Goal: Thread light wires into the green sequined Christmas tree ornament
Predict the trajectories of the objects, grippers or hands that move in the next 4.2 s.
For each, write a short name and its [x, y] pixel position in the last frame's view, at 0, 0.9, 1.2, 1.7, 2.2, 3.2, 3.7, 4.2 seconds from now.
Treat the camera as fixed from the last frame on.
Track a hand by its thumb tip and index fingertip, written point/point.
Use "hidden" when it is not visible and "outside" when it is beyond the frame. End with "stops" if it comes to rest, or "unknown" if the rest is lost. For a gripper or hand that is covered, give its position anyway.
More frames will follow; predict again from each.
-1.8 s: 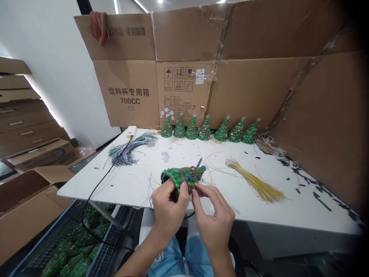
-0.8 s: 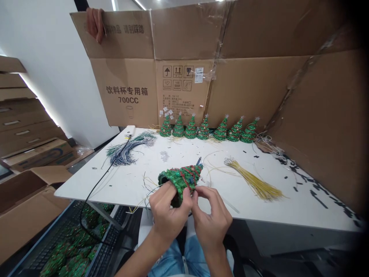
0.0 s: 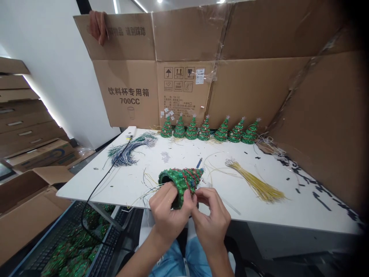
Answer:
left hand: [184, 189]/[184, 202] [184, 188]/[184, 200] [179, 186]/[180, 199] [179, 184]/[177, 200] [183, 187]/[182, 200] [183, 188]/[183, 198] [174, 179]/[171, 197] [176, 179]/[172, 198]
right hand: [193, 195]/[195, 195] [190, 194]/[193, 195] [190, 196]/[190, 189] [188, 196]/[188, 195] [189, 194]/[191, 195] [188, 194]/[191, 196] [188, 197]/[186, 191] [189, 198]/[186, 196]

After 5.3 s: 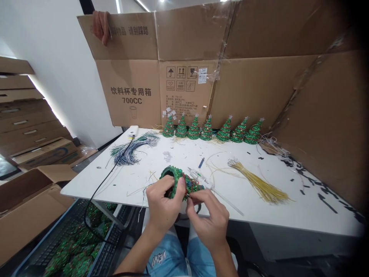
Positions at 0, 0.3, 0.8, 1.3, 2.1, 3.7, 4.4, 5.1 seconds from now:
green sequined Christmas tree ornament: [181, 181] [180, 181] [181, 181] [182, 182] [179, 181] [200, 192] [213, 196] [209, 198]
yellow and white light wire strands: [143, 192] [142, 193] [144, 193] [146, 191] [138, 197] hidden [193, 227] [192, 231]
left hand: [181, 179]/[176, 198] [181, 180]/[176, 198] [182, 181]/[175, 200] [183, 182]/[179, 200] [174, 176]/[173, 194] [167, 171]/[177, 187] [192, 209]/[199, 205] [192, 206]/[199, 206]
right hand: [191, 199]/[189, 200] [191, 199]/[188, 199] [191, 198]/[189, 200] [193, 198]/[191, 201] [188, 200]/[187, 195] [206, 203]/[198, 184] [215, 194]/[209, 188] [212, 189]/[215, 179]

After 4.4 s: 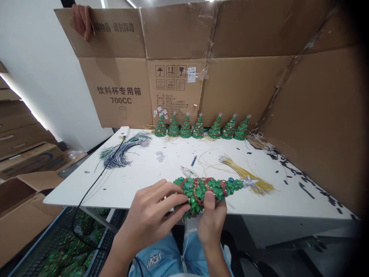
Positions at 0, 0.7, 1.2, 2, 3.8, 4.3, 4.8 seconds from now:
green sequined Christmas tree ornament: [205, 192] [201, 194] [193, 198] [192, 199] [195, 196] [197, 193] [204, 193]
yellow and white light wire strands: [187, 224] [185, 228] [184, 235] [186, 235] [189, 232] [187, 223] [190, 216]
left hand: [185, 206]/[190, 201] [184, 204]/[191, 203] [184, 198]/[185, 201] [183, 196]/[187, 200] [186, 189]/[191, 190] [189, 187]/[192, 186] [190, 190]/[190, 193]
right hand: [206, 190]/[201, 184] [204, 185]/[207, 176] [198, 181]/[198, 171] [197, 180]/[193, 174] [202, 179]/[196, 177] [209, 175]/[199, 179] [215, 174]/[203, 179]

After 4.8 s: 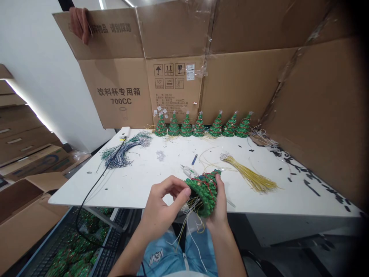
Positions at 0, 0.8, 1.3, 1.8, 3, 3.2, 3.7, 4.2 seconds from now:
green sequined Christmas tree ornament: [204, 192] [197, 190] [188, 187] [188, 186] [191, 188] [193, 187] [198, 188] [196, 190]
yellow and white light wire strands: [189, 215] [181, 217] [176, 217] [176, 217] [176, 215] [176, 201] [185, 201] [187, 199]
left hand: [189, 189]/[189, 192] [194, 195]/[195, 201] [182, 193]/[185, 193] [184, 192]/[186, 193] [182, 189]/[178, 200] [184, 188]/[184, 193] [193, 193]/[196, 194] [191, 193]/[197, 192]
right hand: [215, 173]/[203, 178] [211, 174]/[195, 175] [203, 175]/[191, 173] unknown

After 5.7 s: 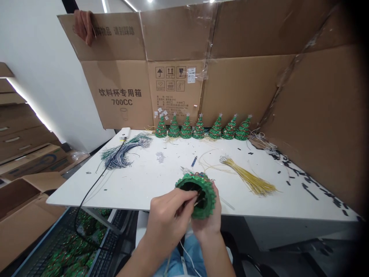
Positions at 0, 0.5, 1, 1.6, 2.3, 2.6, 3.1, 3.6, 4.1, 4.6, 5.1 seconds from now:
green sequined Christmas tree ornament: [198, 193] [202, 194] [200, 194] [202, 195] [203, 191] stops
yellow and white light wire strands: [195, 202] [195, 199] [188, 223] [192, 216] [196, 213] [195, 214] [192, 207] [193, 206] [189, 207] stops
left hand: [191, 199]/[198, 195] [197, 209]/[205, 205] [196, 205]/[199, 205] [197, 212]/[195, 218] [202, 219]/[195, 210] [202, 213]/[194, 210] [195, 205]/[193, 203] [191, 203]/[193, 205] [185, 196]/[190, 199] [184, 194]/[187, 197] [195, 205]/[191, 205]
right hand: [210, 180]/[198, 177] [207, 190]/[194, 187] [215, 180]/[199, 177] [219, 181]/[204, 178] [221, 179]/[206, 176] [220, 180]/[204, 177] [223, 179]/[209, 176] [225, 179]/[213, 176] [223, 179]/[212, 176] [223, 179]/[212, 175] [221, 178]/[208, 176]

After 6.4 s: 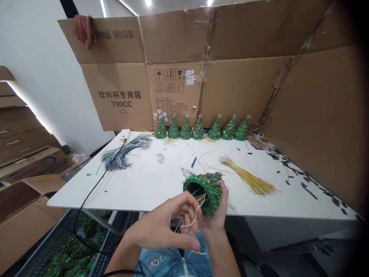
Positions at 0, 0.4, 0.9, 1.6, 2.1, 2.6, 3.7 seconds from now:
yellow and white light wire strands: [194, 212] [194, 213] [198, 215] [202, 217] [201, 218] [199, 219] [191, 209]
left hand: [202, 256]/[201, 215] [202, 246]/[202, 216] [200, 231]/[206, 216] [205, 244]/[211, 219] [210, 270]/[212, 217] [189, 201]/[211, 215] [198, 215]/[197, 212]

